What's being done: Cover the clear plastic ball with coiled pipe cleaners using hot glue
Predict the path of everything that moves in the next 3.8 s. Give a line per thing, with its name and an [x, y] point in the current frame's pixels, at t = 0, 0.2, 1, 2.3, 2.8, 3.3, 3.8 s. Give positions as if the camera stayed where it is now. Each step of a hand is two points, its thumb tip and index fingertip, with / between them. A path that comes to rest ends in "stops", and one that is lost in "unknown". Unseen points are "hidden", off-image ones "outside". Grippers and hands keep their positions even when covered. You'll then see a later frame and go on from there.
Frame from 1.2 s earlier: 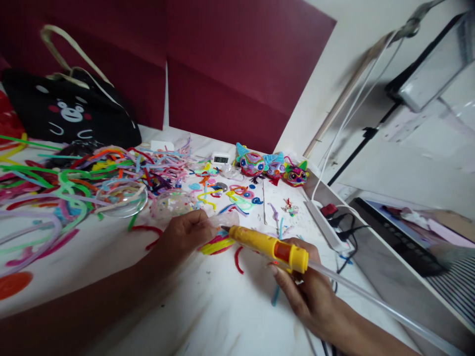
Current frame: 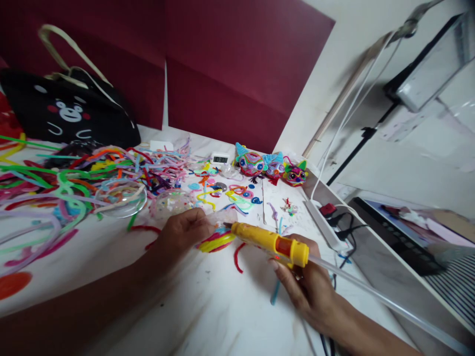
yellow hot glue gun: [275, 243] [275, 243] [270, 248] [275, 242] [283, 233] [288, 231] [279, 243]
left hand: [213, 226]/[200, 234] [214, 226]/[200, 235] [216, 227]/[201, 236] [211, 226]/[197, 233] [211, 225]/[196, 231] [209, 221]/[200, 220] [213, 226]/[198, 228]
right hand: [276, 267]/[277, 254] [278, 267]/[276, 253] [276, 270]/[273, 249] [278, 265]/[278, 253] [279, 255]/[280, 245] [283, 255]/[286, 238] [279, 264]/[279, 250]

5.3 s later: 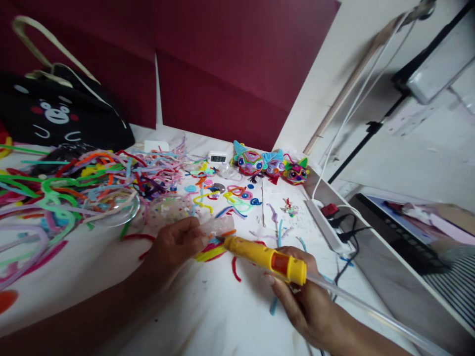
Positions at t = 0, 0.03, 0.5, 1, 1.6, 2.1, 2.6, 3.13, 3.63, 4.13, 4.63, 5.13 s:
yellow hot glue gun: [270, 259] [270, 259] [274, 252] [277, 245] [278, 239] [289, 216] [266, 229] [258, 234] [263, 240] stops
clear plastic ball with coiled pipe cleaners: [212, 239] [212, 239] [211, 238] [212, 234] [210, 232] [202, 220] [205, 223] [206, 227] [205, 229] [210, 233] [213, 236] [213, 238]
short red pipe cleaner: [234, 261] [234, 261] [234, 261] [234, 261] [234, 261] [234, 261] [234, 261] [234, 261] [254, 314] [243, 241] [240, 239] [240, 237]
left hand: [209, 237]/[189, 244] [209, 237]/[189, 244] [207, 236]/[188, 242] [206, 234]/[195, 233] [204, 231]/[193, 229] [194, 216]/[191, 213] [197, 219]/[186, 223] [202, 223]/[188, 229] [202, 225]/[187, 230] [206, 232]/[192, 243] [206, 236]/[196, 244] [206, 239]/[197, 247]
right hand: [275, 277]/[273, 259] [275, 277]/[272, 259] [278, 274]/[276, 254] [279, 269]/[279, 249] [279, 263]/[278, 248] [281, 230]/[287, 227] [263, 243]/[270, 238] [259, 251]/[249, 250] [230, 283]/[223, 289] [235, 235]/[228, 236] [225, 241]/[228, 241] [228, 240]/[225, 246]

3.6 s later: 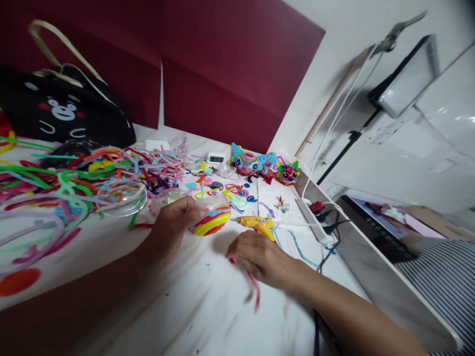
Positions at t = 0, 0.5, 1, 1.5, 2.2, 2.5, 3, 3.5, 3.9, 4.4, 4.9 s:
clear plastic ball with coiled pipe cleaners: [210, 216] [215, 219] [217, 223] stops
short red pipe cleaner: [252, 281] [245, 221] [241, 221] [240, 221] [224, 223] [222, 224] [231, 220] [227, 223] [242, 225] [229, 223] [230, 219]
left hand: [208, 212]/[195, 217] [211, 219]/[199, 227] [211, 223]/[202, 229] [210, 225]/[202, 232] [214, 224]/[203, 231] [213, 226]/[202, 231] [212, 224]/[200, 229] [215, 228]/[201, 230] [215, 232]/[200, 233] [214, 228]/[201, 228] [210, 221]/[196, 224]
right hand: [232, 260]/[226, 266] [238, 217]/[231, 219] [228, 224]/[231, 224] [230, 225]/[228, 229] [233, 225]/[227, 236] [233, 230]/[223, 240] [228, 227]/[232, 225] [226, 228]/[231, 230] [233, 228]/[233, 233] [229, 227]/[233, 227] [233, 222]/[239, 222]

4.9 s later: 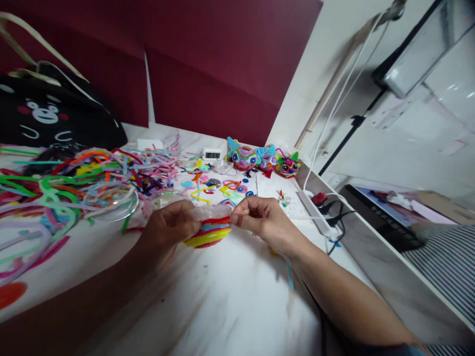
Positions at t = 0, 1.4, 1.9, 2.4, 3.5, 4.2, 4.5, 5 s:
left hand: [203, 223]/[188, 226] [200, 225]/[190, 224] [204, 227]/[202, 223] unknown
right hand: [227, 222]/[235, 221] [228, 231]/[240, 204] [231, 230]/[235, 222] [229, 232]/[236, 224] [229, 229]/[237, 223] [230, 228]/[238, 221] [230, 229]/[238, 223] [230, 232]/[238, 224]

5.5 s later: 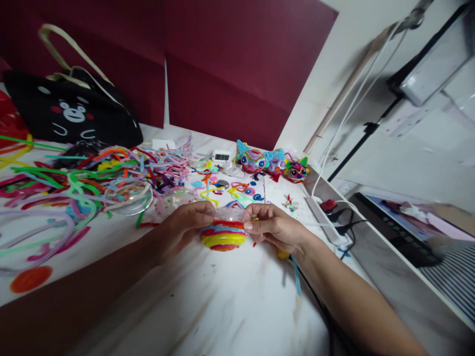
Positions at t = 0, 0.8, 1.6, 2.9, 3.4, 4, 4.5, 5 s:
clear plastic ball with coiled pipe cleaners: [225, 229] [224, 228] [247, 216] [254, 210] [252, 209] [258, 207] [260, 214] [259, 215]
short red pipe cleaner: [230, 223] [230, 224] [252, 217] [262, 205] [258, 204] [262, 203] [263, 216] [266, 212]
left hand: [218, 221]/[215, 224] [219, 221]/[215, 218] [248, 218]/[233, 215] [253, 205]/[243, 204] [249, 205]/[239, 203] [250, 204]/[239, 199] [257, 215]/[247, 214] [265, 212]/[257, 208]
right hand: [242, 229]/[248, 224] [238, 234]/[245, 223] [257, 226]/[256, 207] [271, 207]/[275, 195] [267, 207]/[275, 200] [272, 208]/[278, 187] [271, 224]/[272, 209] [270, 209]/[266, 197]

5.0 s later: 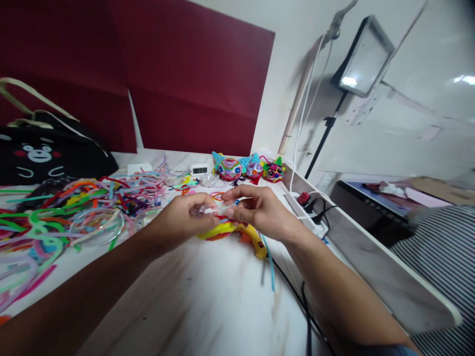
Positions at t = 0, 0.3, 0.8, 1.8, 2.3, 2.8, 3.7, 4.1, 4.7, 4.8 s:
clear plastic ball with coiled pipe cleaners: [217, 222] [217, 219] [216, 220] [216, 217] [215, 217] [217, 214] [223, 230] [221, 228] [190, 230] [188, 229]
short red pipe cleaner: [223, 219] [224, 208] [222, 215] [224, 209] [222, 212] [220, 210] [229, 225] [227, 223] [193, 222] [190, 222]
left hand: [222, 219]/[218, 216] [219, 215]/[213, 213] [217, 220]/[212, 217] [216, 215]/[210, 213] [215, 217]/[209, 215] [214, 215]/[204, 210] [225, 224]/[218, 229] [220, 224]/[213, 227] [183, 228]/[179, 232] [181, 226]/[177, 231]
right hand: [220, 216]/[223, 204] [224, 205]/[231, 198] [220, 219]/[230, 209] [228, 210]/[235, 205] [231, 212]/[235, 205] [229, 208]/[233, 192] [223, 214]/[225, 199] [242, 186]/[244, 197] [260, 227]/[258, 231] [258, 238]/[259, 238]

